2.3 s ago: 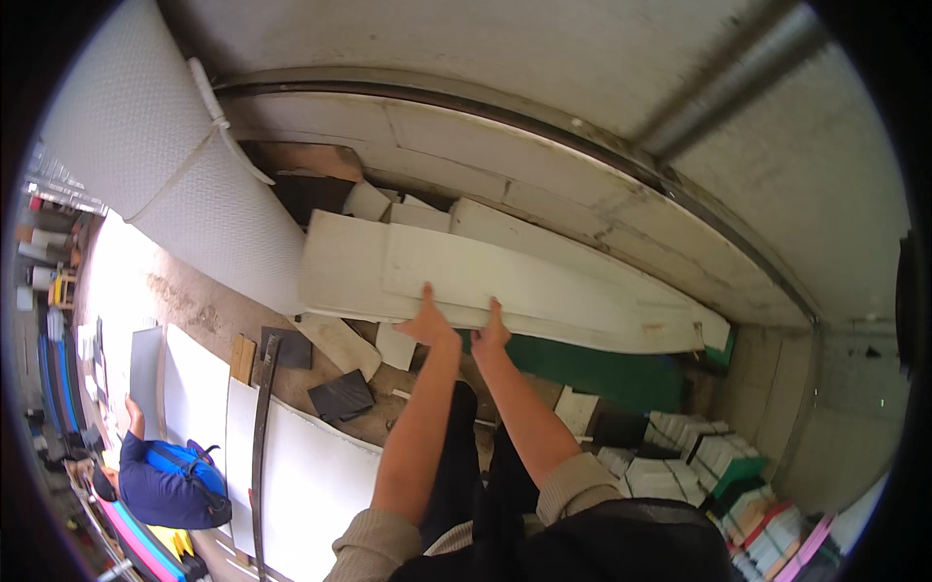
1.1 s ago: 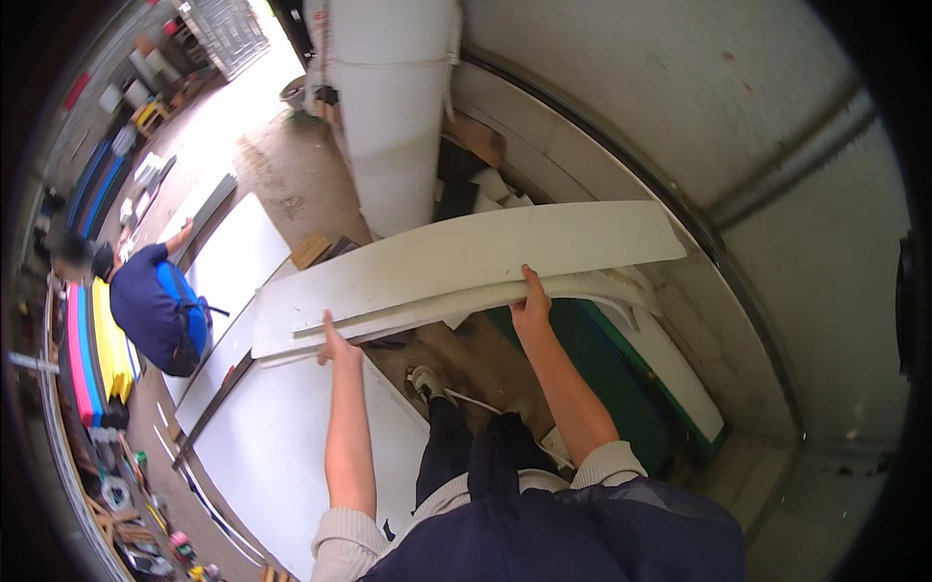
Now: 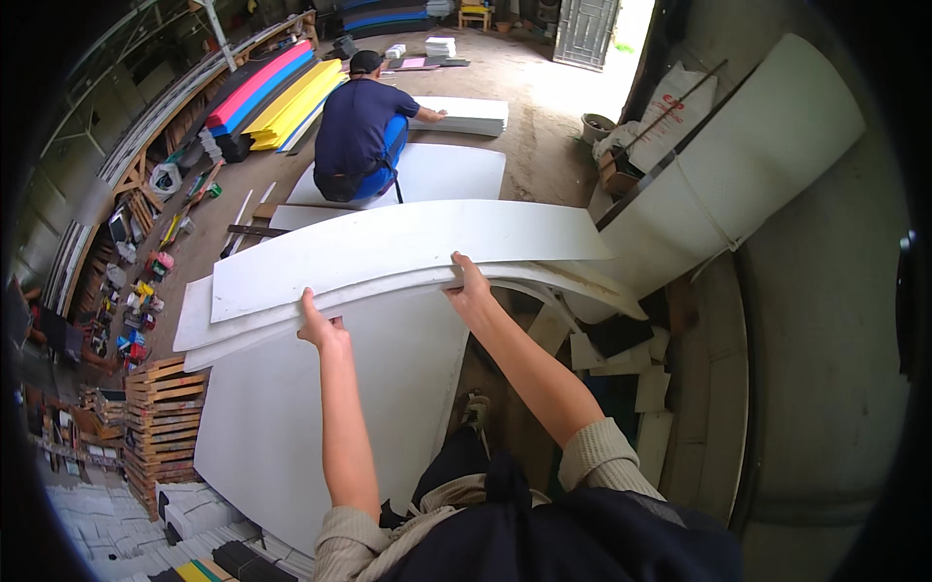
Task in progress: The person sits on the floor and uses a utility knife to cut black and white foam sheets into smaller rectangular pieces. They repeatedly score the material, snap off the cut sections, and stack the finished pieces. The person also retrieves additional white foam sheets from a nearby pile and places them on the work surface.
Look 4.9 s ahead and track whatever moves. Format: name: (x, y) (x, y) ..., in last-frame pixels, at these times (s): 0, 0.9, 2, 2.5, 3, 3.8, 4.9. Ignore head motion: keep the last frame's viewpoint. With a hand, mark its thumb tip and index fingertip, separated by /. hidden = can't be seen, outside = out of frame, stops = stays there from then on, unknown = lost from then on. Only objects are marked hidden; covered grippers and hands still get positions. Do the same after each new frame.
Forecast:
bunch of long white foam strips: (408, 259) (418, 193) (487, 84) (500, 77) (504, 54) (514, 41) (452, 34)
left hand: (309, 287)/(307, 310) (379, 216)/(388, 219) (509, 62)/(502, 73) (516, 52)/(510, 59) (517, 34)/(514, 40) (520, 23)/(517, 27) (464, 13)/(461, 19)
right hand: (455, 252)/(455, 257) (485, 144)/(486, 155) (556, 56)/(551, 67) (551, 53)/(547, 60) (548, 27)/(546, 34) (548, 25)/(546, 29) (489, 24)/(487, 31)

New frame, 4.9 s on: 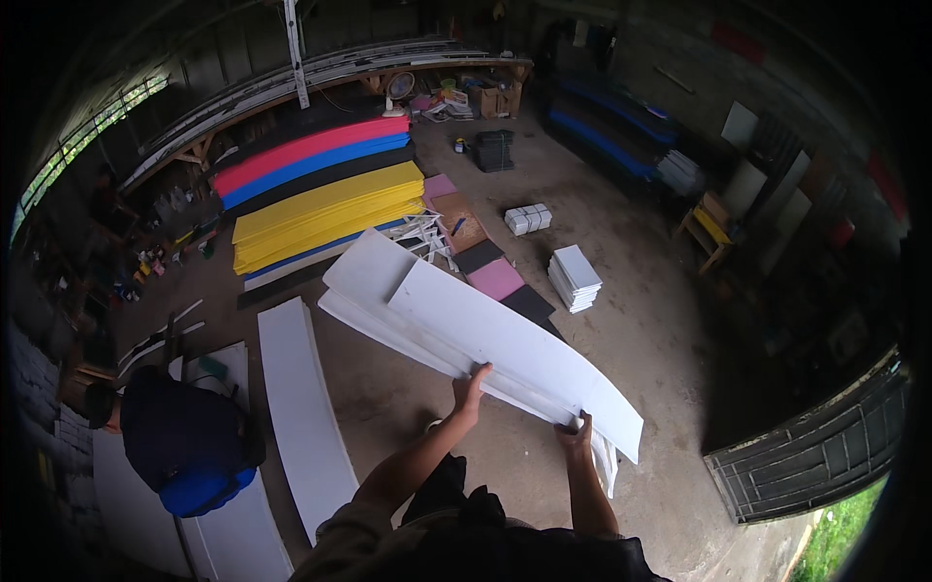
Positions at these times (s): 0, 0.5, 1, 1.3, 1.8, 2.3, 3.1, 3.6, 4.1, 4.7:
bunch of long white foam strips: (488, 349) (476, 276) (475, 254) (474, 255) (455, 268) (443, 296) (456, 322) stops
left hand: (492, 368)/(483, 365) (461, 270)/(455, 276) (458, 231)/(454, 236) (452, 215)/(452, 220) (439, 226)/(439, 230) (423, 249)/(424, 255) (415, 257)/(417, 259) (402, 263)/(407, 263) (471, 328)/(478, 329) (528, 368)/(531, 367)
right hand: (584, 410)/(568, 411) (536, 341)/(526, 342) (505, 303)/(493, 305) (494, 286)/(486, 292) (462, 291)/(459, 294) (451, 294)/(450, 298) (433, 302)/(435, 307) (383, 355)/(387, 357) (425, 426)/(428, 427) (536, 504)/(534, 504)

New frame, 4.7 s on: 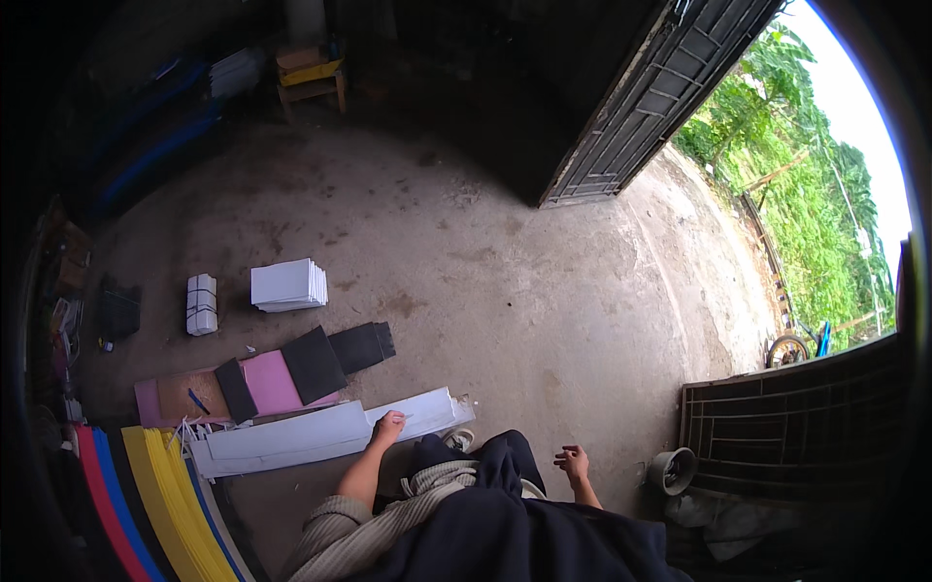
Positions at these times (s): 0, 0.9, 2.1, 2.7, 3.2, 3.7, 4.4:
left hand: (404, 421)/(401, 414) (379, 265)/(376, 268) (264, 223)/(267, 228) (228, 242)/(233, 246) (212, 277)/(214, 279) (201, 352)/(204, 355) (236, 402)/(236, 406)
right hand: (564, 451)/(561, 449) (444, 164)/(440, 165) (222, 158)/(223, 161) (170, 215)/(172, 218) (133, 274)/(136, 276) (142, 357)/(145, 357) (216, 439)/(213, 445)

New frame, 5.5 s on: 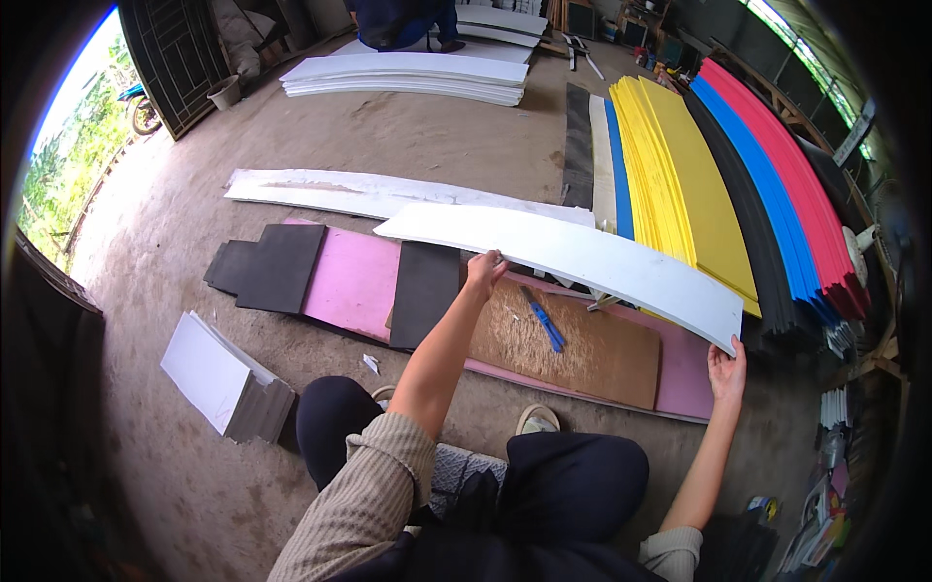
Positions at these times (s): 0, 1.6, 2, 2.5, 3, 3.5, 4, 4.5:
shorter white foam strip: (575, 253) (524, 341) (524, 328) (560, 319) (568, 322) stops
black foam rectangle: (425, 295) (425, 295) (425, 295) (425, 295) (419, 277) (397, 252) (466, 289) (505, 313)
blue utility knife: (543, 319) (543, 319) (551, 283) (588, 305) (568, 321) (585, 302) (613, 298) (622, 325)
left hand: (492, 249)/(492, 253) (424, 360)/(416, 363) (436, 350)/(426, 351) (495, 349)/(490, 350) (442, 340)/(422, 336) (347, 252)/(338, 239) (411, 247)/(406, 240) (448, 295)/(446, 281)
right hand: (734, 334)/(726, 331) (560, 308)/(567, 309) (544, 292)/(558, 288) (585, 300)/(591, 302) (562, 329)/(573, 325) (579, 293)/(580, 295) (615, 304)/(615, 293) (600, 330)/(607, 320)

